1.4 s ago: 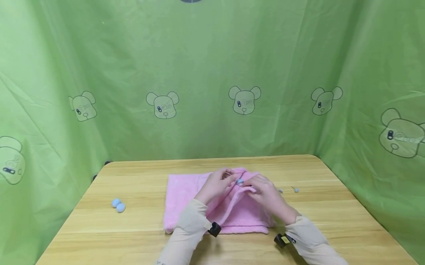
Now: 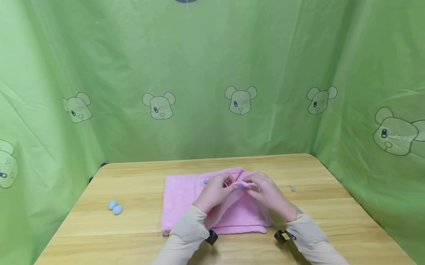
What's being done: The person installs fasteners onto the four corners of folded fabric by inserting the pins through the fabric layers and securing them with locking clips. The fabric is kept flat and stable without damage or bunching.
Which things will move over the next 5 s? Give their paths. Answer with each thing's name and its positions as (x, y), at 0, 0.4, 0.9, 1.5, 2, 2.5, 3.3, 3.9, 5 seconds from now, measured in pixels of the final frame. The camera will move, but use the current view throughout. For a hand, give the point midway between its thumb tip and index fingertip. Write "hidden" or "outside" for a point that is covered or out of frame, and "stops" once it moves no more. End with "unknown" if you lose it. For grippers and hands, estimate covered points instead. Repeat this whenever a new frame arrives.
small blue-headed pin: (239, 187) (225, 177) (208, 175) stops
small blue-headed pin: (293, 189) (293, 189) (293, 189) (292, 189) (292, 191) (292, 191) (289, 185) (283, 173) (244, 192)
left hand: (247, 184) (231, 174) (213, 173) (208, 172) (217, 166) (258, 198) (259, 220) (254, 195) (243, 180)
right hand: (253, 185) (272, 170) (298, 178) (299, 188) (299, 190) (299, 190) (295, 184) (291, 172) (254, 192)

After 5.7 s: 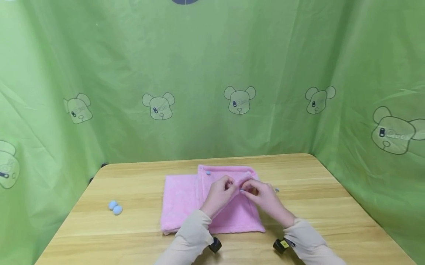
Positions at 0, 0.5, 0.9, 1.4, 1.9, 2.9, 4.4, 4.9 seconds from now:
left hand: (247, 184) (251, 184) (251, 186) (253, 187) (252, 186) (252, 187) (248, 191) (250, 195)
right hand: (252, 189) (253, 188) (256, 180) (253, 186) (253, 187) (254, 189) (254, 191) (257, 189)

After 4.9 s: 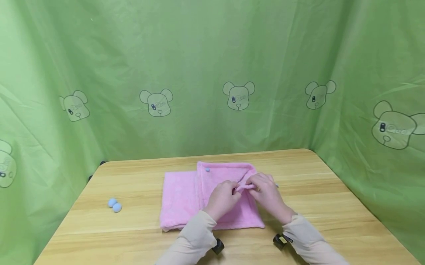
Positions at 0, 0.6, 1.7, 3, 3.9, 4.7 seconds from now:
round blue fastener cap: (117, 207) (117, 207) hidden (130, 194) (200, 172) (231, 172)
left hand: (250, 191) (249, 187) (145, 191) (146, 192) (214, 170) (242, 171)

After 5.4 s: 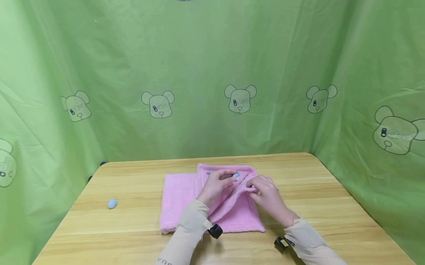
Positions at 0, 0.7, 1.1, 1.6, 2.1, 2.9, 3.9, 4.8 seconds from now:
small blue-headed pin: hidden hidden hidden hidden hidden hidden (243, 187) (212, 173)
left hand: (247, 175) (249, 177) (249, 178) (251, 180) (251, 182) (247, 186) (249, 185) (213, 175)
right hand: (258, 188) (257, 188) (257, 188) (257, 188) (256, 188) (257, 188) (260, 183) (284, 185)

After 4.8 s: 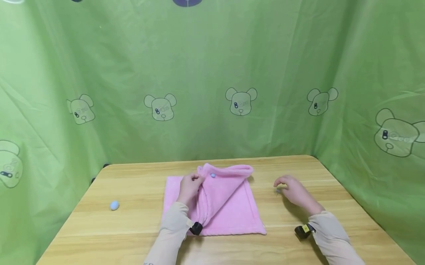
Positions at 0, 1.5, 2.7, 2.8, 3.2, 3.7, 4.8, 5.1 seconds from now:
pink folded fabric: (214, 203) (213, 202) (212, 201) (211, 201) (207, 199) (203, 198) stops
small blue-headed pin: (278, 191) (278, 196) (277, 197) (276, 196) (270, 187) (248, 194) (237, 198) (239, 197)
left hand: (214, 177) (238, 178) (258, 227) (257, 222) (248, 200) (237, 187) (241, 190) (248, 192)
right hand: (286, 187) (287, 195) (285, 198) (284, 196) (278, 186) (257, 194) (248, 197) (251, 193)

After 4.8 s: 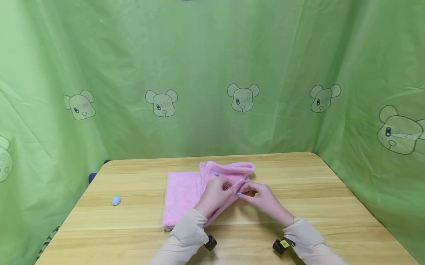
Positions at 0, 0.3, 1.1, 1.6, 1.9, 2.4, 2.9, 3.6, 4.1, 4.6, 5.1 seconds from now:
round blue fastener cap: (116, 200) (116, 200) (116, 200) (116, 200) (116, 200) (116, 200) (116, 201) (122, 201) (131, 190) (167, 165) (199, 162)
left hand: (243, 187) (250, 189) (251, 191) (221, 183) (181, 180) (133, 193) (133, 199) (137, 199) (146, 187) (182, 163) (213, 159)

